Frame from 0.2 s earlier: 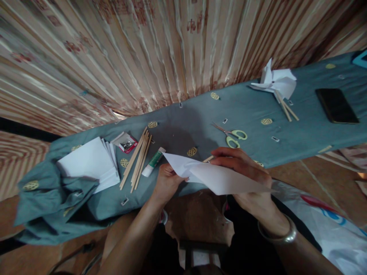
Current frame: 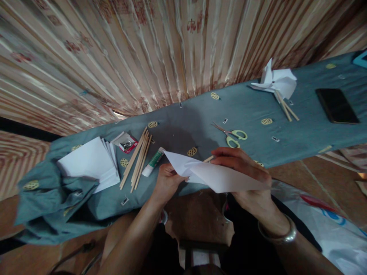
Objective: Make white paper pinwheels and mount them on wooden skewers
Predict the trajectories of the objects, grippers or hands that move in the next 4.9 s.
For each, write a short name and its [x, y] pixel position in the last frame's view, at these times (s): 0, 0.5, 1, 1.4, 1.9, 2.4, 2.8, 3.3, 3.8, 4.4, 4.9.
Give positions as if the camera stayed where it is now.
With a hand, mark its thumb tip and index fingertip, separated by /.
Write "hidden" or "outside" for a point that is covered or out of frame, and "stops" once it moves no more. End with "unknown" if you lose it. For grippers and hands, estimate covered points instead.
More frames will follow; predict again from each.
white paper pinwheel: [209, 173] [204, 165] [204, 170] [187, 184] [183, 183] [182, 183] stops
wooden skewer: [208, 160] [196, 183] [184, 207] [179, 235] [183, 233] [182, 231] [183, 230] [185, 227] [189, 223] [190, 226] [189, 230]
left hand: [193, 176]/[187, 177] [197, 174]/[191, 180] [201, 185]/[197, 183] [190, 205]/[186, 199] [187, 205]/[185, 198] [183, 214]/[190, 203] [183, 212]/[192, 206] [183, 210]/[193, 205] [186, 208]/[196, 202] [188, 207]/[195, 215] [187, 220]/[194, 207]
right hand: [217, 172]/[211, 165] [217, 166]/[212, 162] [208, 170]/[211, 170] [190, 184]/[193, 181] [187, 180]/[187, 174] [188, 179]/[188, 172] [186, 179]/[188, 175] [184, 180]/[187, 177] stops

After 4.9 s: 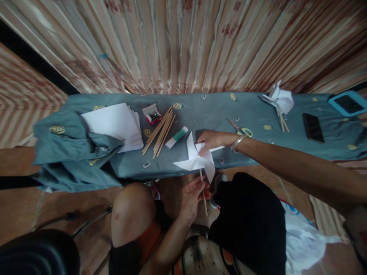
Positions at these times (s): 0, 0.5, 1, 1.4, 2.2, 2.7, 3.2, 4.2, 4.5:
white paper pinwheel: [198, 156] [201, 155] [215, 137] [220, 101] [219, 102] [224, 107] [229, 113] [221, 106] [222, 105]
wooden skewer: [204, 191] [206, 193] [214, 177] [216, 139] [212, 135] [214, 140] [218, 143] [215, 139] [216, 138]
left hand: [207, 181]/[206, 177] [212, 184]/[208, 178] [224, 167]/[217, 163] [225, 131]/[219, 129] [218, 131]/[212, 130] [221, 136]/[215, 135] [226, 141]/[218, 138] [222, 138]/[215, 134] [222, 139]/[215, 133]
right hand: [200, 156]/[202, 153] [202, 156]/[206, 152] [237, 110]/[231, 112] [236, 131]/[227, 137] [209, 143]/[208, 148] [255, 119]/[250, 122] [252, 116]/[247, 117] [236, 125]/[231, 134] [233, 126]/[228, 136]

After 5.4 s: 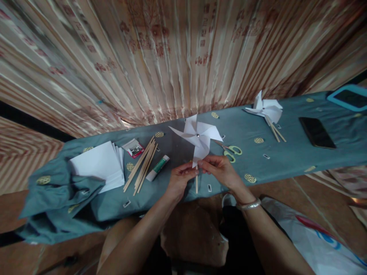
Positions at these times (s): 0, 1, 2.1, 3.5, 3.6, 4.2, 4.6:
right hand: [198, 163]/[202, 171] [223, 146]/[225, 146] [209, 157]/[210, 162] [219, 147]/[219, 144] [218, 147]/[219, 146] [214, 153]/[214, 156] [209, 155]/[209, 161]

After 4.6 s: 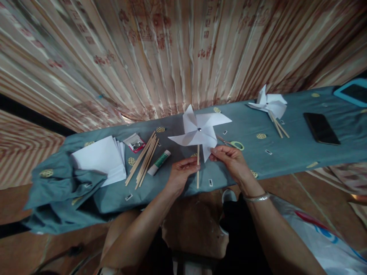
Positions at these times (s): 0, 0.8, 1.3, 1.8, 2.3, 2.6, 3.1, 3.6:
right hand: [211, 150]/[211, 155] [199, 156]/[203, 162] [237, 140]/[237, 141] [224, 145]/[224, 147] [220, 150]/[219, 152] [212, 156]/[213, 161] [203, 163]/[202, 168] [203, 163]/[204, 170]

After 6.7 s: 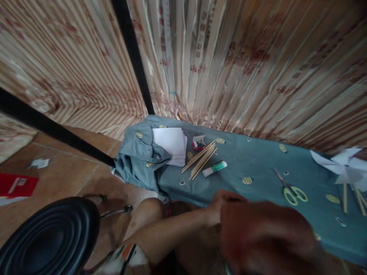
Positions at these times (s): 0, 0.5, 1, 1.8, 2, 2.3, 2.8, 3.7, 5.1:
white square paper sheet: [169, 143] [168, 140] [166, 138] [241, 92] [299, 127] [267, 177] [255, 187] [251, 177] [248, 176]
green and white glue stick: [215, 168] [215, 168] [215, 168] [215, 168] [215, 168] [215, 168] [218, 160] [216, 160] [216, 160]
right hand: [223, 236]/[216, 229] [179, 156]/[178, 148] [180, 152]/[179, 155] [269, 90]/[264, 93] [317, 150]/[309, 144] [257, 188]/[254, 191] [246, 205]/[243, 201] [261, 185]/[260, 178] [257, 185]/[252, 177]

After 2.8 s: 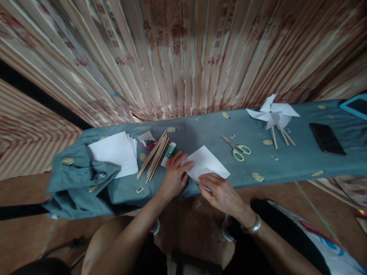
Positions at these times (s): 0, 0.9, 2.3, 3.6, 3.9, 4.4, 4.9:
white square paper sheet: [205, 165] [201, 156] [199, 156] [204, 161] [204, 161] [206, 161] [198, 163]
left hand: [185, 173]/[192, 163] [199, 184]/[201, 169] [203, 185]/[200, 167] [191, 186]/[187, 167] [189, 186]/[185, 168] [189, 185]/[187, 167] [198, 183]/[210, 174]
right hand: [201, 185]/[198, 182] [211, 161]/[211, 153] [209, 162]/[205, 155] [226, 169]/[227, 159] [229, 168]/[225, 160] [225, 165]/[224, 166] [212, 184]/[210, 185]

